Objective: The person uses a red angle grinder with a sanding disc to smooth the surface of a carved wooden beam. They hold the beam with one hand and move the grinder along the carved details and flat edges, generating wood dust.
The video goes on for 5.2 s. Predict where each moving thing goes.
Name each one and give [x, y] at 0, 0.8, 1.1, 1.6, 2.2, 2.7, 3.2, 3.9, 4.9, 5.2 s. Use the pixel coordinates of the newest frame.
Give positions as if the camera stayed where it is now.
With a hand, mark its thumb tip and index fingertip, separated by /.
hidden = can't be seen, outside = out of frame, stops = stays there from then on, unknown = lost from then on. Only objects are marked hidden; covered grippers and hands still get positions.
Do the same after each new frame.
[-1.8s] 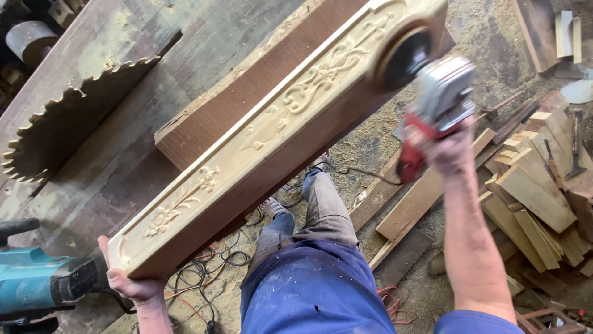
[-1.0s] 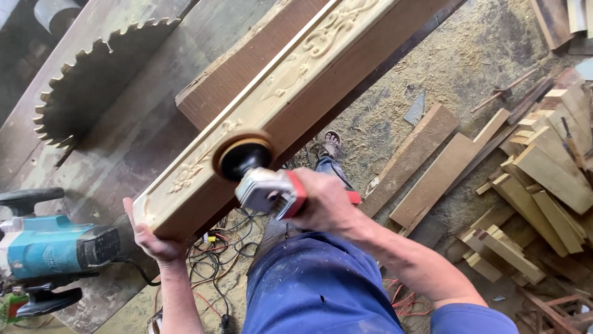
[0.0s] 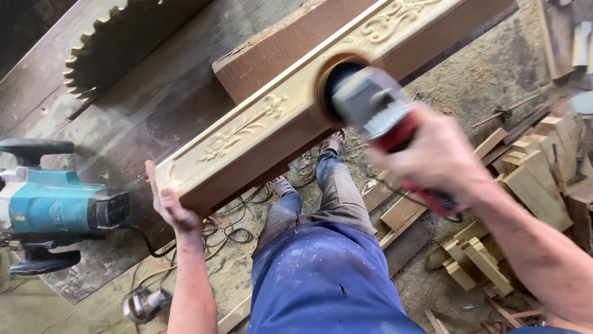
red angle grinder with sanding disc: [389, 130] [388, 118] [516, 39] outside [307, 149] [335, 156] [502, 57] [434, 110] [361, 142] [428, 106]
carved light wooden beam: [324, 93] [317, 96] [323, 98] [325, 96] [330, 89] [321, 94] [311, 99] [332, 91] [313, 90] [317, 90]
left hand: [160, 190]/[148, 163] [166, 189]/[148, 162] [159, 196]/[149, 167] [158, 198]/[146, 167] [169, 190]/[152, 162] [155, 196]/[169, 165] [151, 199]/[140, 169] [165, 198]/[152, 163] [160, 204]/[138, 170] [156, 199]/[136, 164]
right hand: [373, 162]/[381, 122] [366, 155]/[378, 139] [486, 77]/[496, 69] [542, 30]/[549, 22] [297, 192]/[322, 160] [329, 184]/[342, 158] [472, 79]/[476, 62] [397, 130]/[418, 120] [340, 160]/[358, 142] [402, 120]/[411, 95]

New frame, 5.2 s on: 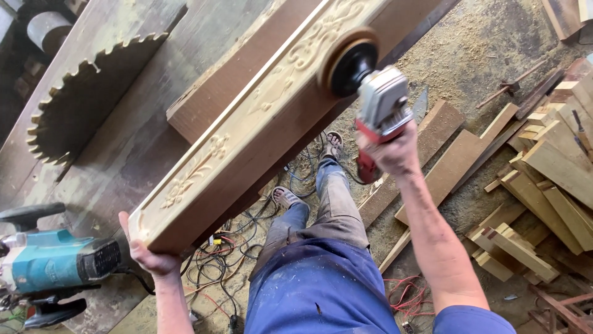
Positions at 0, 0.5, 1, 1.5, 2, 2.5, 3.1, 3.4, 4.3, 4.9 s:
red angle grinder with sanding disc: [383, 113] [463, 44] [348, 132] [250, 219] [383, 105] [473, 27] [360, 127] [267, 201] [208, 263] [308, 242]
carved light wooden beam: [283, 109] [285, 115] [285, 112] [280, 106] [284, 114] [284, 113] [290, 110] [286, 113] [288, 108] [256, 159]
left hand: [132, 246]/[119, 212] [132, 245]/[120, 216] [133, 244]/[120, 213] [133, 244]/[120, 212] [130, 247]/[120, 215] [130, 246]/[120, 218] [138, 252]/[134, 217] [159, 213]/[123, 209] [143, 204]/[153, 182] [128, 222]/[158, 202]
right hand: [359, 132]/[364, 104] [431, 59]/[439, 40] [328, 153]/[339, 132] [258, 233]/[258, 209] [362, 131]/[367, 106] [441, 48]/[444, 26] [336, 141]/[353, 122] [267, 226]/[273, 189] [215, 284]/[211, 247] [297, 261]/[305, 235]

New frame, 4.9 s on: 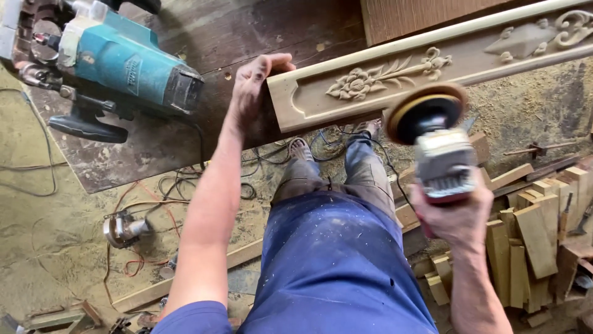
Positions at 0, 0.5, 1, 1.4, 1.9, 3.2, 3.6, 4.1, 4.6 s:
red angle grinder with sanding disc: [445, 172] [333, 173] [321, 174] [314, 173] [551, 134] outside [522, 161] [358, 120] [571, 73]
carved light wooden beam: [477, 56] [480, 63] [484, 58] [490, 61] [482, 59] [456, 37] [419, 48] [406, 57] [398, 65]
left hand: [265, 59]/[290, 60] [273, 55]/[289, 55] [276, 54]/[292, 53] [278, 54]/[294, 53] [265, 57]/[279, 55] [366, 77]/[375, 31] [274, 151]/[231, 79] [247, 115]/[219, 73] [246, 115]/[221, 81]
right hand: [417, 187]/[444, 164] [326, 196]/[343, 173] [317, 201]/[339, 180] [309, 202]/[334, 181] [514, 152]/[517, 148] [566, 220]/[580, 216] [487, 175]/[504, 157] [348, 152]/[372, 123] [513, 83]/[541, 73]

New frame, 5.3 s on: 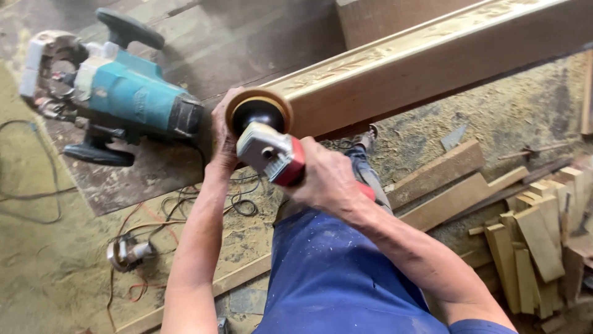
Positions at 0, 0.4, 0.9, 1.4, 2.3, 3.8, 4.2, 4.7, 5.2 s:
red angle grinder with sanding disc: [283, 160] [359, 130] [553, 83] outside [468, 93] hidden [332, 118] [328, 121] outside
carved light wooden beam: [426, 67] [425, 73] [400, 80] [385, 86] [409, 85] [444, 62] [438, 65] [418, 68] [385, 90]
left hand: [254, 101]/[257, 92] [255, 116]/[248, 100] [237, 122]/[231, 95] [241, 113]/[229, 98] [235, 114]/[234, 116] [271, 134]/[247, 97] [283, 132]/[251, 93] [268, 134]/[248, 97] [246, 129]/[233, 103]
right hand: [283, 185]/[299, 155] [341, 160]/[370, 133] [520, 100]/[529, 86] outside [450, 125]/[476, 92] unknown

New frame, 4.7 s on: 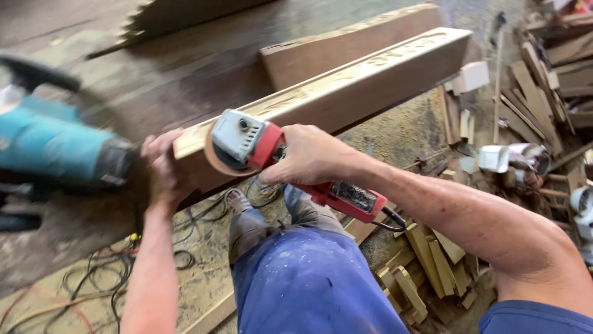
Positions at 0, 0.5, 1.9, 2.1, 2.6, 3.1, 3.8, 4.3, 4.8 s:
red angle grinder with sanding disc: [267, 148] [460, 71] [309, 153] [393, 119] [507, 92] [514, 118] [517, 114] [504, 129] [528, 141]
carved light wooden beam: [329, 102] [305, 121] [310, 111] [308, 115] [343, 104] [341, 102] [355, 98] [358, 100] [360, 105]
left hand: [203, 172]/[178, 137] [177, 169]/[160, 145] [176, 183]/[145, 147] [170, 183]/[140, 153] [229, 184]/[210, 143] [311, 138]/[314, 105] [320, 130]/[333, 103] [299, 149]/[303, 101] [312, 137]/[319, 122]
right hand: [264, 193]/[276, 175] [442, 95]/[448, 95] [307, 184]/[317, 162] [372, 140]/[382, 136] [489, 98]/[499, 93] [499, 120]/[501, 118] [506, 115]/[503, 113] [494, 129]/[492, 132] [517, 138]/[512, 131]

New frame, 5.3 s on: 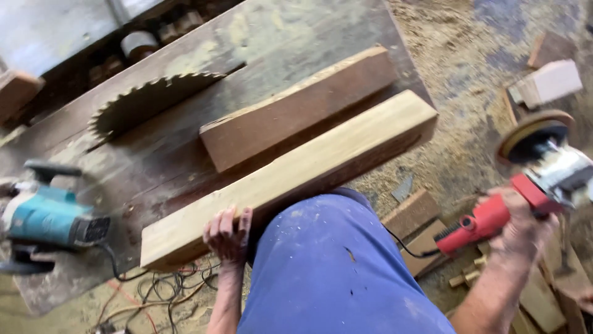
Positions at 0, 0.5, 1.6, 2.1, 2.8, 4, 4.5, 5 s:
red angle grinder with sanding disc: [530, 193] [496, 178] [433, 178] [339, 196] [416, 177] [298, 224] [185, 269] [263, 217]
carved light wooden beam: [292, 176] [290, 169] [290, 153] [295, 150] [293, 152] [289, 169] [265, 179] [279, 169]
left hand: [247, 208]/[245, 207] [225, 242]/[220, 194] [227, 213]/[232, 167] [218, 212]/[233, 169] [215, 215]/[231, 171] [171, 189]/[186, 190] [170, 186]/[190, 186] [165, 185]/[189, 185]
right hand: [506, 192]/[510, 191] [468, 178]/[476, 176] [410, 189]/[422, 177] [338, 216]/[354, 201] [403, 187]/[413, 173] [282, 249]/[306, 229] [179, 294]/[205, 274] [249, 239]/[259, 230]

